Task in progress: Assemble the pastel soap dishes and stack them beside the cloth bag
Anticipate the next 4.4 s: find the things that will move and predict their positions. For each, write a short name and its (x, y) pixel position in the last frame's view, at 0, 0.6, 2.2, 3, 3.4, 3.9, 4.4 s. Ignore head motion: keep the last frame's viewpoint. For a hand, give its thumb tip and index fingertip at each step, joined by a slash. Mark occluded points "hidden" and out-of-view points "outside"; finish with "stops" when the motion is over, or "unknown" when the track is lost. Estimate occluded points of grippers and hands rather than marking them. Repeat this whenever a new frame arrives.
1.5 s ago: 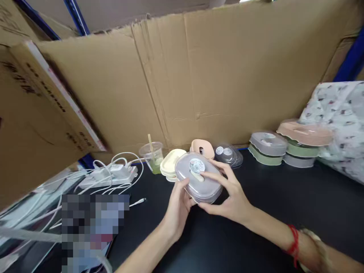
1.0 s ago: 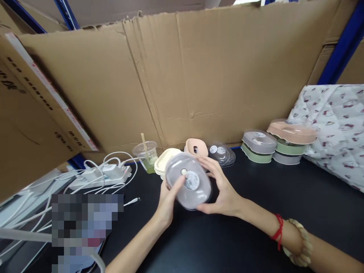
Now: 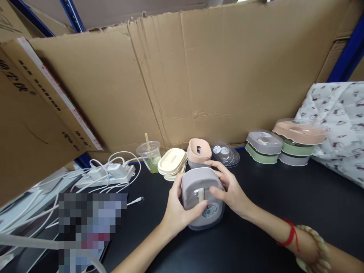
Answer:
grey soap dish with clear lid: (202, 198) (203, 196) hidden (269, 133) stops
cream soap dish base: (172, 161) (172, 161) (172, 161) (172, 161) (174, 165) (173, 170) (166, 174)
left hand: (207, 200)/(195, 179) (208, 197)/(194, 170) (194, 181)/(191, 175) (177, 173)/(174, 161) (172, 172)/(172, 174) (168, 174)/(162, 165) (162, 171)/(157, 159)

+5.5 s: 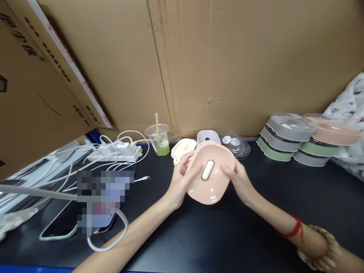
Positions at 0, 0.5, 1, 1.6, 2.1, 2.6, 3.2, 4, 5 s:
pink soap dish tray: (209, 172) (237, 155) (230, 191) (212, 200) (215, 199) (216, 200) (209, 166) (210, 175) (207, 173)
cream soap dish base: (208, 170) (236, 154) (229, 189) (211, 198) (213, 197) (214, 197) (208, 165) (210, 173) (207, 170)
cream soap dish base: hidden (195, 167) (191, 162) (187, 143) (186, 146) stops
clear lid with round sticker: (235, 145) (235, 145) (235, 145) (235, 145) (235, 145) (237, 139) (210, 158) (209, 165) (207, 165)
left hand: (203, 163)/(199, 151) (214, 195)/(208, 166) (197, 186)/(197, 177) (177, 160)/(184, 154) (198, 176)/(192, 172) (202, 170)/(199, 176) (185, 153)/(193, 151) (188, 154)/(202, 157) (187, 152)/(198, 154)
right hand: (220, 163)/(215, 151) (247, 142)/(230, 139) (220, 169)/(210, 172) (211, 175)/(212, 178) (229, 157)/(229, 142) (232, 148)/(237, 136) (220, 180)/(217, 155) (220, 189)/(213, 160) (220, 188)/(213, 159)

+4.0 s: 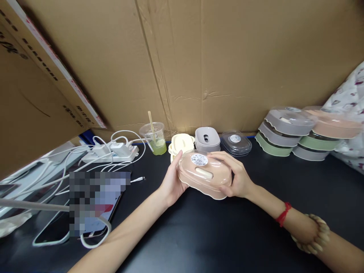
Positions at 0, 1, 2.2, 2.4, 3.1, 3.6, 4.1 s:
pink soap dish tray: (205, 174) (202, 173) (363, 97) outside (349, 109) (344, 107) (344, 107)
cream soap dish base: (183, 143) (183, 143) (183, 143) (183, 143) (183, 143) (186, 149) (191, 156)
clear lid with round sticker: (203, 165) (201, 165) (363, 87) outside (350, 99) stops
left hand: (183, 153)/(198, 155) (182, 151)/(194, 152) (192, 161)/(192, 156) (193, 162)/(192, 157) (194, 162)/(191, 160) (184, 161)/(185, 161) (184, 163)/(175, 154)
right hand: (215, 189)/(209, 159) (216, 188)/(208, 157) outside outside (360, 123)/outside (215, 153)/(211, 140) (216, 152)/(212, 146)

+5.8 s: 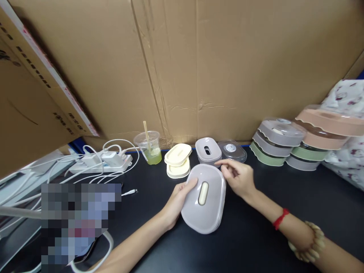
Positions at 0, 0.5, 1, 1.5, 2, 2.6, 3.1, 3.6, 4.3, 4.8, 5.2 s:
grey soap dish tray: (204, 197) (203, 191) (192, 182) (193, 181) (202, 179) (207, 170) (308, 104) (293, 119) (298, 120) stops
cream soap dish base: (178, 155) (178, 155) (178, 155) (178, 155) (178, 155) (178, 155) (178, 155) (178, 155) (179, 154) (185, 164) (188, 170)
clear lid with round sticker: (232, 151) (232, 150) (194, 174) (195, 173) (200, 174) (207, 163) (315, 99) (295, 111) (301, 112) stops
left hand: (202, 179)/(203, 190) (195, 197)/(199, 180) (179, 169)/(192, 164) (183, 172)/(192, 166) (190, 174)/(197, 166) (193, 174)/(203, 170) (199, 185)/(200, 177) (202, 192)/(202, 180) (174, 167)/(174, 160) (172, 170)/(168, 158) (174, 166)/(172, 159)
right hand: (222, 164)/(220, 169) (225, 156)/(231, 145) (195, 187)/(196, 166) (193, 197)/(194, 167) (200, 205)/(198, 170) (213, 192)/(200, 171) (280, 131)/(303, 107) (297, 135)/(323, 106) (210, 175)/(207, 161) (216, 171)/(210, 168) (209, 180)/(207, 172)

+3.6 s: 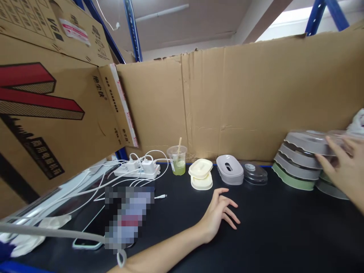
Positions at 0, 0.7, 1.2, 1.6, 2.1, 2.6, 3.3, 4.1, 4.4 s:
grey soap dish tray: (229, 168) (229, 168) (233, 171) (229, 169) (222, 186) (229, 197) (227, 211) (227, 189) (226, 188)
cream soap dish base: (200, 168) (201, 168) (207, 178) (210, 184) (219, 185) (226, 195) (225, 207) (224, 189) hidden
clear lid with round sticker: (254, 172) (254, 172) (254, 172) (254, 172) (254, 172) (254, 172) (255, 173) (226, 182) (224, 181)
left hand: (231, 198)/(228, 192) (200, 178)/(199, 172) (198, 181)/(194, 170) (202, 176)/(197, 171) (212, 176)/(215, 177) (224, 193)/(219, 184) (220, 195)/(226, 201) (218, 182)/(221, 177) (221, 185)/(218, 175)
right hand: (316, 157)/(333, 134) (234, 189)/(229, 176) (240, 184)/(234, 182) (236, 190)/(234, 183) (231, 204)/(223, 199) (240, 184)/(233, 174) (251, 181)/(253, 172) (230, 200)/(231, 182) (229, 206)/(232, 183)

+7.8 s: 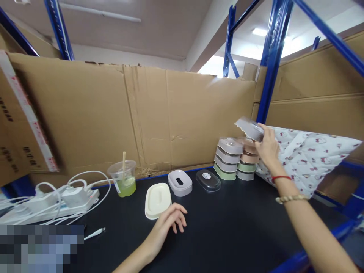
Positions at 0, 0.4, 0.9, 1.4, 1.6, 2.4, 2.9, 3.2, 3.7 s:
grey soap dish tray: (250, 129) (250, 136) stops
grey soap dish tray: (180, 182) (180, 182) (179, 183) (164, 196) (160, 199) (168, 206) (170, 201) stops
cream soap dish base: (158, 200) (158, 200) (162, 202) (158, 206) (161, 198) (167, 203) (170, 199) hidden hidden
clear lid with round sticker: (250, 124) (250, 132) stops
clear lid with round sticker: (208, 180) (208, 180) (208, 180) (208, 180) (208, 180) (208, 180) (177, 191) (172, 194) (171, 195)
left hand: (180, 208)/(183, 213) (178, 210)/(180, 214) (151, 205)/(151, 196) (153, 197)/(159, 190) (158, 195)/(162, 190) (162, 197)/(168, 195) (161, 192)/(169, 191) (159, 190)/(171, 190) (164, 196)/(170, 194)
right hand: (253, 141)/(256, 127) (248, 137)/(254, 129) (178, 197)/(177, 186) (169, 206)/(167, 197) (166, 209)/(165, 195) (188, 187)/(190, 173) (176, 195)/(176, 183) (170, 204)/(170, 188) (169, 207)/(170, 188)

